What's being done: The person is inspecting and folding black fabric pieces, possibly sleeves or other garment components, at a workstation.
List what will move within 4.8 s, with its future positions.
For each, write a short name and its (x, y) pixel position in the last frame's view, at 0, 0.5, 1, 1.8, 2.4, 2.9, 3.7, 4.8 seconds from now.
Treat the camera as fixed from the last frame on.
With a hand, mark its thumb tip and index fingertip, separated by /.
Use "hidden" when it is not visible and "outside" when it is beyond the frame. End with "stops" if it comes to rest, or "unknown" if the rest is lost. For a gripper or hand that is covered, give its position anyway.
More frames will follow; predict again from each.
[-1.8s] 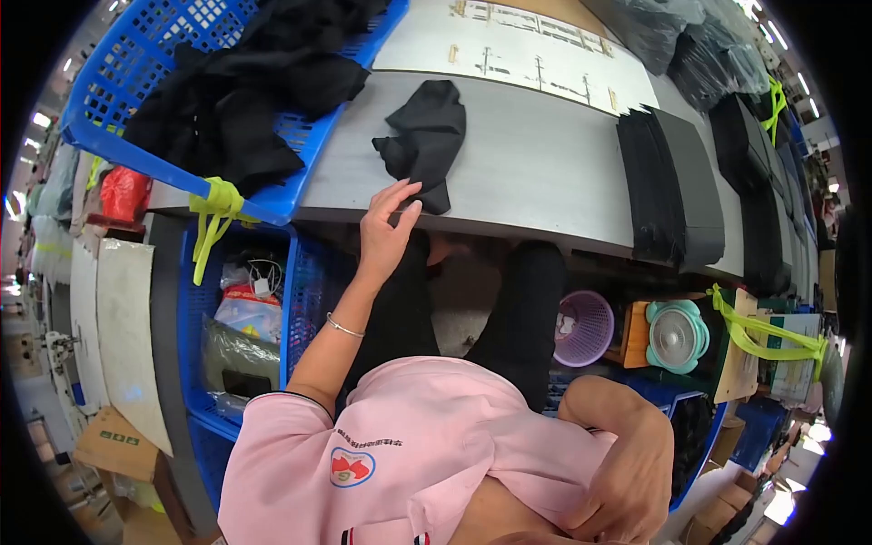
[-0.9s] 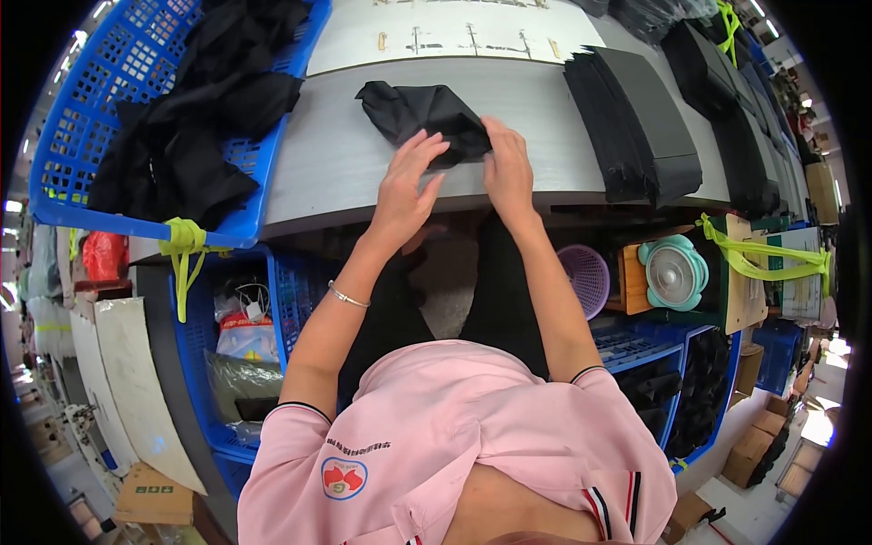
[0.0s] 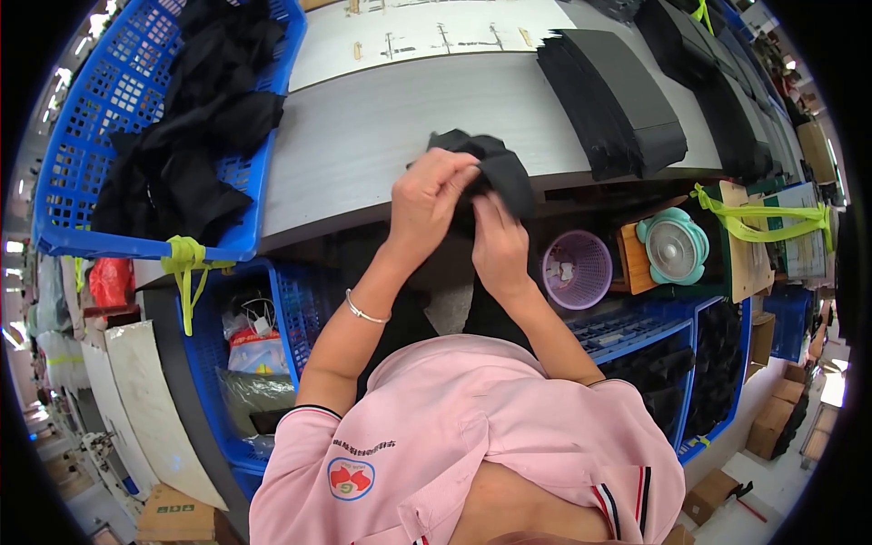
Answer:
black fabric sleeve with loop: (488, 166) (490, 219) (516, 236) (427, 195) (441, 244) (457, 288) (387, 292) (407, 260)
left hand: (472, 173)/(470, 165) (512, 295)/(511, 292) (462, 200)/(467, 178) (387, 137)/(397, 140) (417, 179)/(428, 183) (443, 261)/(466, 255) (384, 189)/(382, 174) (396, 221)/(418, 196)
right hand: (481, 211)/(477, 198) (441, 207)/(424, 176) (492, 174)/(482, 152) (431, 251)/(425, 239) (445, 220)/(453, 200) (444, 221)/(450, 224) (468, 249)/(476, 223) (478, 200)/(491, 164)

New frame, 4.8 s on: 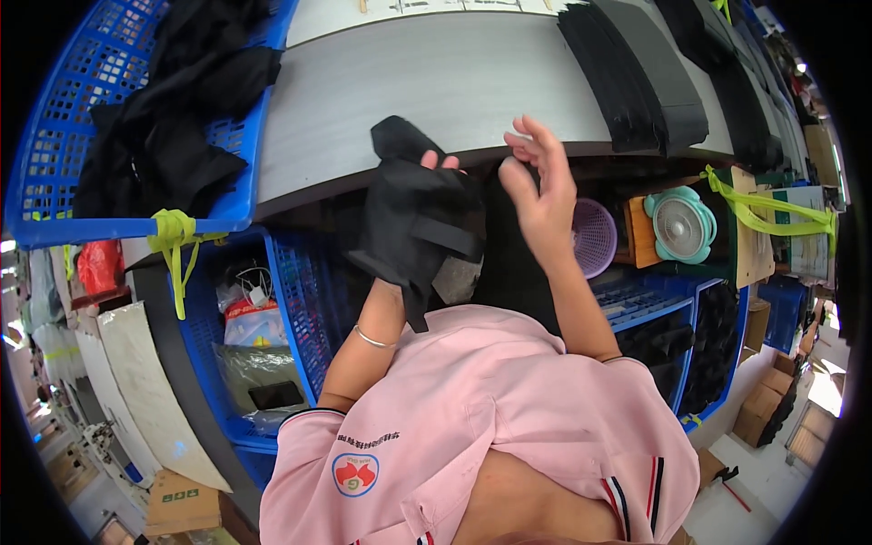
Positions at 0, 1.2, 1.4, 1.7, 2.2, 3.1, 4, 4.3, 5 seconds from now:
black fabric sleeve with loop: (417, 225) (419, 207) (430, 149) (448, 110) (460, 107) (465, 73) (453, 97) (426, 112) (430, 119)
left hand: (407, 183)/(431, 157) (402, 221)/(406, 190) (388, 191)/(403, 171) (406, 183)/(404, 174) (436, 148)/(434, 132) (414, 122)/(411, 105) (410, 168)/(398, 136) (456, 156)/(466, 130) (444, 179)/(466, 158)
right hand: (504, 164)/(518, 126) (515, 233)/(513, 231) (532, 118)/(518, 94) (544, 93)/(546, 89) (487, 138)/(478, 133) (539, 107)/(542, 106) (523, 155)/(518, 128) (488, 204)/(473, 180) (465, 99)/(460, 103)

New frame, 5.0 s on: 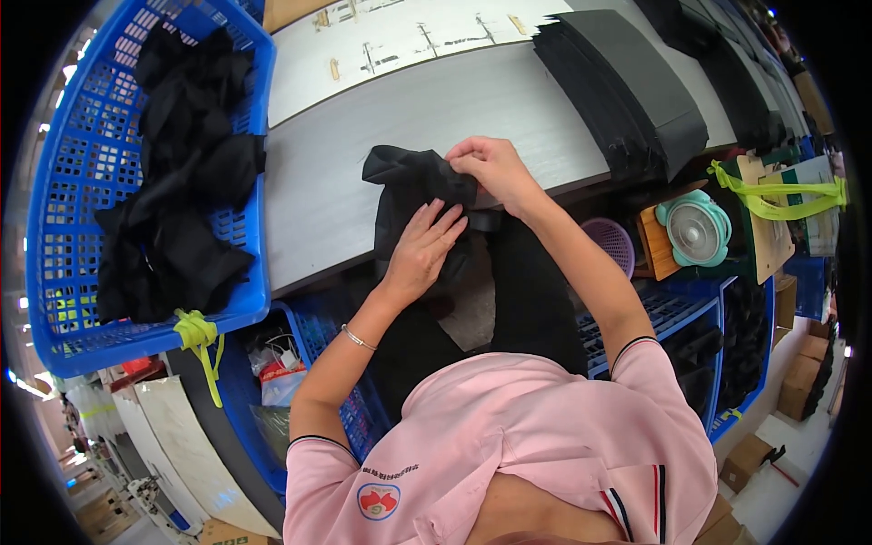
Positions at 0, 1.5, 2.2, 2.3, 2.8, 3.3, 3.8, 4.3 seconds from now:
black fabric sleeve with loop: (416, 198) (417, 175) (417, 175) (417, 175) (417, 175) (410, 154) (439, 189) (484, 183)
stiff black panel: (644, 79) (639, 66) (517, 254) (510, 265) (524, 253) (455, 239) (471, 198) (511, 274)
left hand: (445, 243)/(463, 219) (408, 149)/(404, 129) (492, 274)/(542, 247) (501, 266)/(531, 233) (517, 268)/(506, 242) (397, 215)/(392, 178) (505, 276)/(528, 247) (468, 278)/(444, 233)
right hand: (452, 158)/(449, 163) (647, 93)/(652, 93) (523, 334)/(530, 328) (532, 331)/(535, 331) (543, 305)/(543, 274) (515, 305)/(515, 266) (496, 260)/(484, 239) (513, 212)/(498, 195)

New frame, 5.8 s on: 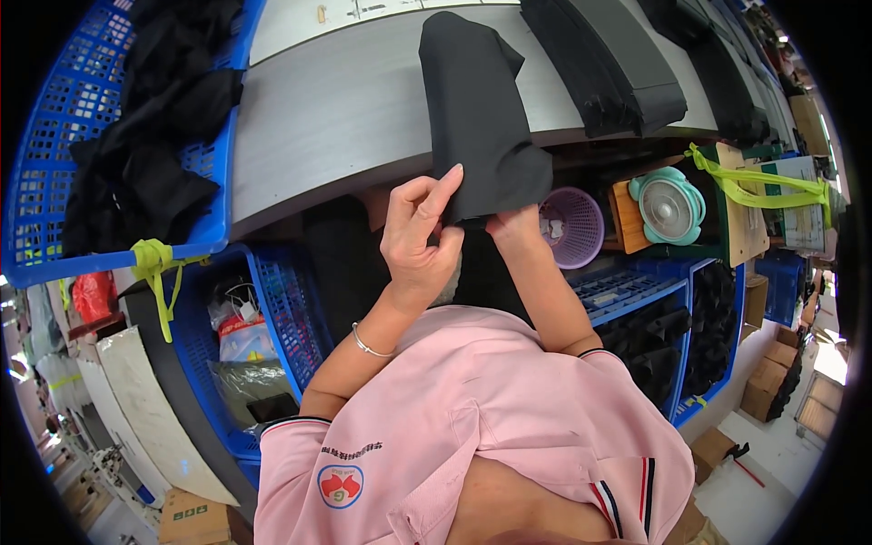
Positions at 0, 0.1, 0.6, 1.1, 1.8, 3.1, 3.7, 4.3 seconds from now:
black fabric sleeve with loop: (480, 123) (479, 119) (445, 107) (444, 93) (434, 107) (645, 355) hidden hidden
left hand: (440, 222)/(455, 170) (441, 220)/(451, 170) (397, 196)/(403, 178) (453, 206)/(460, 209) (382, 198)/(383, 189) (353, 136)/(345, 118) (360, 138)/(362, 131) (229, 108)/(218, 100)
right hand: (505, 155)/(485, 133) (507, 155)/(485, 131) (449, 179)/(441, 161) (426, 167)/(421, 150) (419, 182)/(424, 166) (620, 391)/(620, 381) (589, 274)/(591, 262) (250, 463)/(251, 450)

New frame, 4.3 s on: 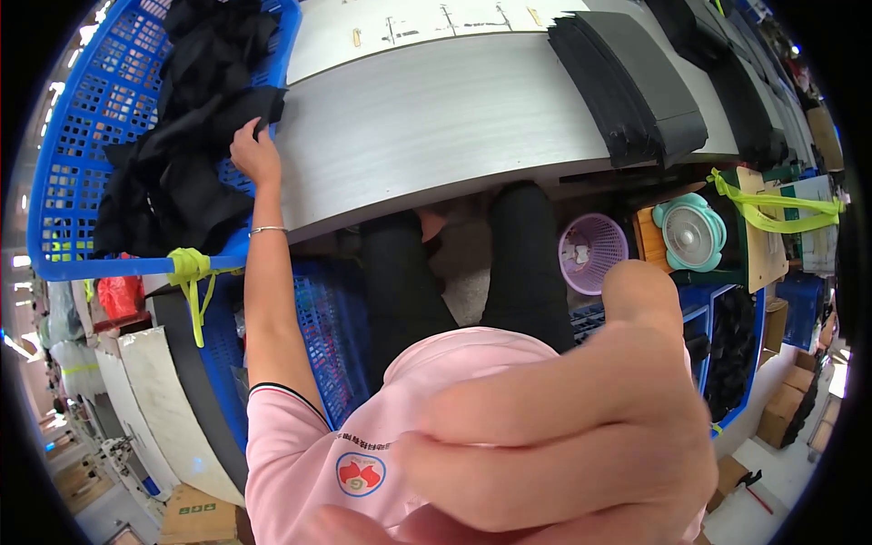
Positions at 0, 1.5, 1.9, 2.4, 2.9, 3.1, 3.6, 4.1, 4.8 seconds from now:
black fabric sleeve with loop: (232, 123) (454, 195) (418, 205) (467, 262) (500, 302) (459, 282) (425, 283) (403, 270) (409, 275)
left hand: (266, 125)/(256, 116) (405, 145)/(423, 142) (388, 144)/(395, 147) (427, 206)/(451, 206) (466, 268)/(489, 249) (460, 205)/(482, 177) (464, 253)/(448, 203) (428, 273)/(432, 238) (432, 273)/(439, 239)
right hand: (290, 464)/(293, 453) (449, 219)/(443, 196) (491, 242)/(509, 209) (455, 204)/(465, 200) (393, 290)/(396, 296) (420, 286)/(417, 292) (470, 224)/(478, 206) (547, 169)/(532, 174) (482, 226)/(472, 214)

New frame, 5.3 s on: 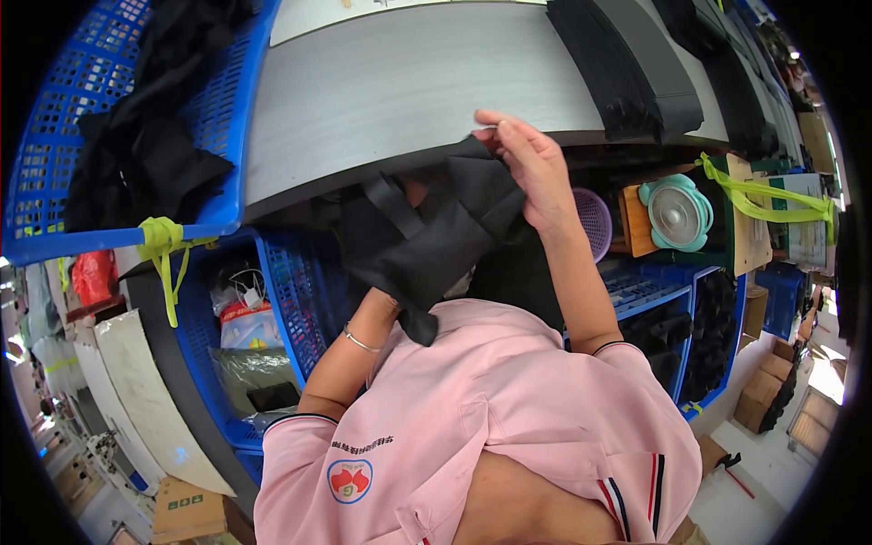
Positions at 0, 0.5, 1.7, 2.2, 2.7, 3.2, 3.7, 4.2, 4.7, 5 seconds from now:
black fabric sleeve with loop: (439, 238) (426, 226) (453, 90) (433, 77) (425, 53) (430, 47) (438, 54) stops
stiff black panel: (654, 59) (654, 59) (654, 59) (654, 59) (654, 59) (654, 59) (645, 51) (519, 220) (418, 170) (422, 172)
left hand: (452, 231)/(458, 194) (448, 213)/(449, 174) (419, 97)/(421, 88) (420, 101)/(432, 93) (389, 91)/(388, 80) (385, 95)/(373, 79) (394, 107)/(349, 86) (468, 168)/(485, 124) (428, 185)/(456, 175) (450, 186)/(458, 181)
right hand: (500, 131)/(483, 121) (485, 182)/(483, 160) (476, 139)/(478, 130) (495, 104)/(496, 94) (499, 94)/(505, 88) (503, 96)/(509, 90) (643, 73)/(658, 68) (547, 169)/(552, 170) (491, 237)/(496, 244) (492, 231)/(502, 211)

